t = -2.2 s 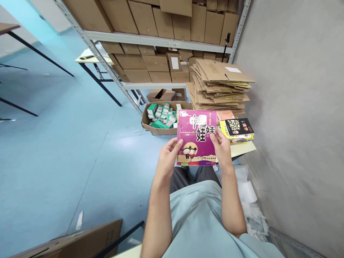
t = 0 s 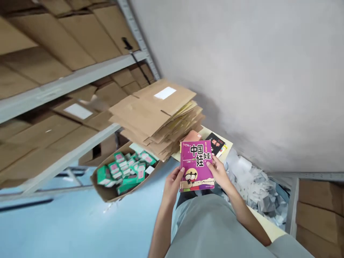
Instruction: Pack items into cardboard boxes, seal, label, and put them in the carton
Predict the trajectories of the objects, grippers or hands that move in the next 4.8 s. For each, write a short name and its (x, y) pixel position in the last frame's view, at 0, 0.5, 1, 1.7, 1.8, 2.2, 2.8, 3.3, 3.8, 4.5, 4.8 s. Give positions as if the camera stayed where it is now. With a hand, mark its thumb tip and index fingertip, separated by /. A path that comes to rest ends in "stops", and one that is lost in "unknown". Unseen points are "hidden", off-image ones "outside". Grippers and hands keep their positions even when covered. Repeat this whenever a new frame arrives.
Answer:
purple Chinese cartoon book: (197, 165) (208, 158) (207, 160) outside outside outside outside outside outside outside outside
left hand: (186, 167)/(187, 166) (201, 156)/(200, 154) (197, 159)/(198, 157) outside/(267, 239) outside outside outside outside outside outside outside

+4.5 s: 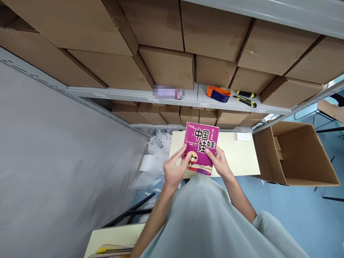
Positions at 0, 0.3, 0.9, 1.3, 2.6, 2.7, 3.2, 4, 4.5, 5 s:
purple Chinese cartoon book: (199, 148) (202, 151) (194, 167) (197, 162) (191, 145) (189, 146) (189, 157) (193, 153) (183, 150) (180, 143)
left hand: (192, 156)/(187, 147) (188, 154)/(188, 151) (185, 158)/(184, 151) (180, 160)/(179, 156) (180, 148)/(180, 146) (178, 148)/(178, 147) (176, 151)/(177, 151) (180, 149)/(182, 156) (174, 153)/(174, 150) (172, 148)/(173, 145)
right hand: (206, 149)/(205, 145) (210, 152)/(208, 148) (204, 167)/(199, 163) (204, 162)/(200, 154) (200, 151)/(200, 147) (198, 150)/(199, 147) (202, 151)/(200, 150) (204, 148)/(202, 155) (191, 150)/(192, 148) (184, 143)/(186, 143)

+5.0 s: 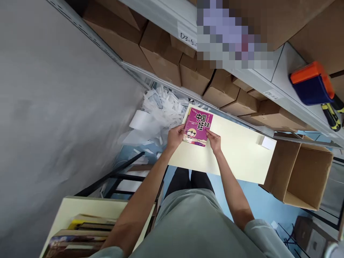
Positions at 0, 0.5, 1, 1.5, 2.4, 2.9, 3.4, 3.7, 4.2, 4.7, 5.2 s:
white foam wrap sheet: (139, 135) (139, 135) (139, 135) (139, 135) (134, 135) (134, 137) (126, 143) (113, 150) (146, 166) (232, 173) (229, 163)
left hand: (185, 130)/(187, 125) (163, 134)/(167, 133) (147, 140)/(149, 139) (139, 146)/(139, 146) (155, 137)/(152, 136) (156, 140)/(155, 140) (137, 149)/(141, 146) (118, 157)/(128, 153) (156, 173)/(162, 164) (234, 180)/(237, 176) (238, 174)/(236, 171)
right hand: (205, 133)/(205, 130) (197, 129)/(196, 126) (158, 127)/(156, 124) (144, 132)/(144, 129) (148, 124)/(148, 122) (151, 127)/(151, 127) (128, 137)/(127, 136) (118, 141)/(122, 136) (167, 148)/(169, 132) (261, 168)/(257, 149) (266, 165)/(264, 165)

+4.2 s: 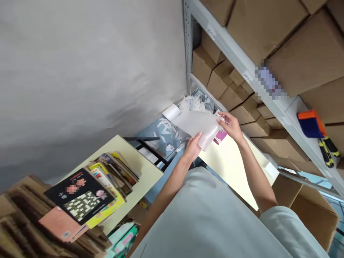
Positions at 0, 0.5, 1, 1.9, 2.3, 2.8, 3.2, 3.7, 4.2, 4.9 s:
white foam wrap sheet: (198, 126) (241, 162) (236, 163) (244, 164) (252, 168) (250, 172) (237, 164) (231, 162) (227, 160) (225, 159)
left hand: (202, 132)/(203, 131) (242, 165)/(244, 165) (241, 177)/(239, 175) (242, 171)/(243, 161) (253, 169)/(254, 168) (257, 184)/(257, 173) (241, 174)/(240, 165) (232, 171)/(233, 163) (231, 168)/(232, 164) (214, 127)/(213, 124)
right hand: (217, 118)/(217, 114) (264, 164)/(263, 155) (267, 177)/(265, 178) (286, 184)/(277, 184) (308, 197)/(290, 193) (298, 197)/(286, 196) (272, 185)/(267, 186) (268, 184)/(267, 184) (239, 166)/(239, 162) (218, 142)/(219, 138)

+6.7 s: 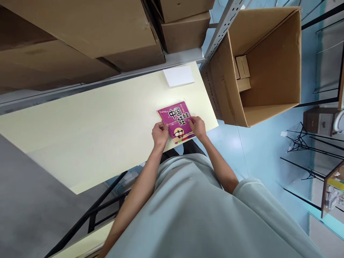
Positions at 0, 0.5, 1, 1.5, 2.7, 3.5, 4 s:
purple Chinese cartoon book: (178, 123) (178, 123) (178, 122) (165, 126) (149, 132) (148, 133) (164, 126)
white foam wrap sheet: (129, 147) (128, 147) (124, 146) (117, 150) (116, 149) (115, 147) (125, 143)
left hand: (167, 124)/(165, 124) (165, 124)/(164, 122) (167, 127)/(164, 124) (166, 131)/(167, 125) (131, 139)/(137, 139) unknown
right hand: (188, 119)/(188, 119) (193, 115)/(193, 114) (191, 115)/(191, 117) (171, 126)/(173, 127) (159, 137)/(160, 124) (160, 132)/(162, 127) (177, 127)/(177, 121)

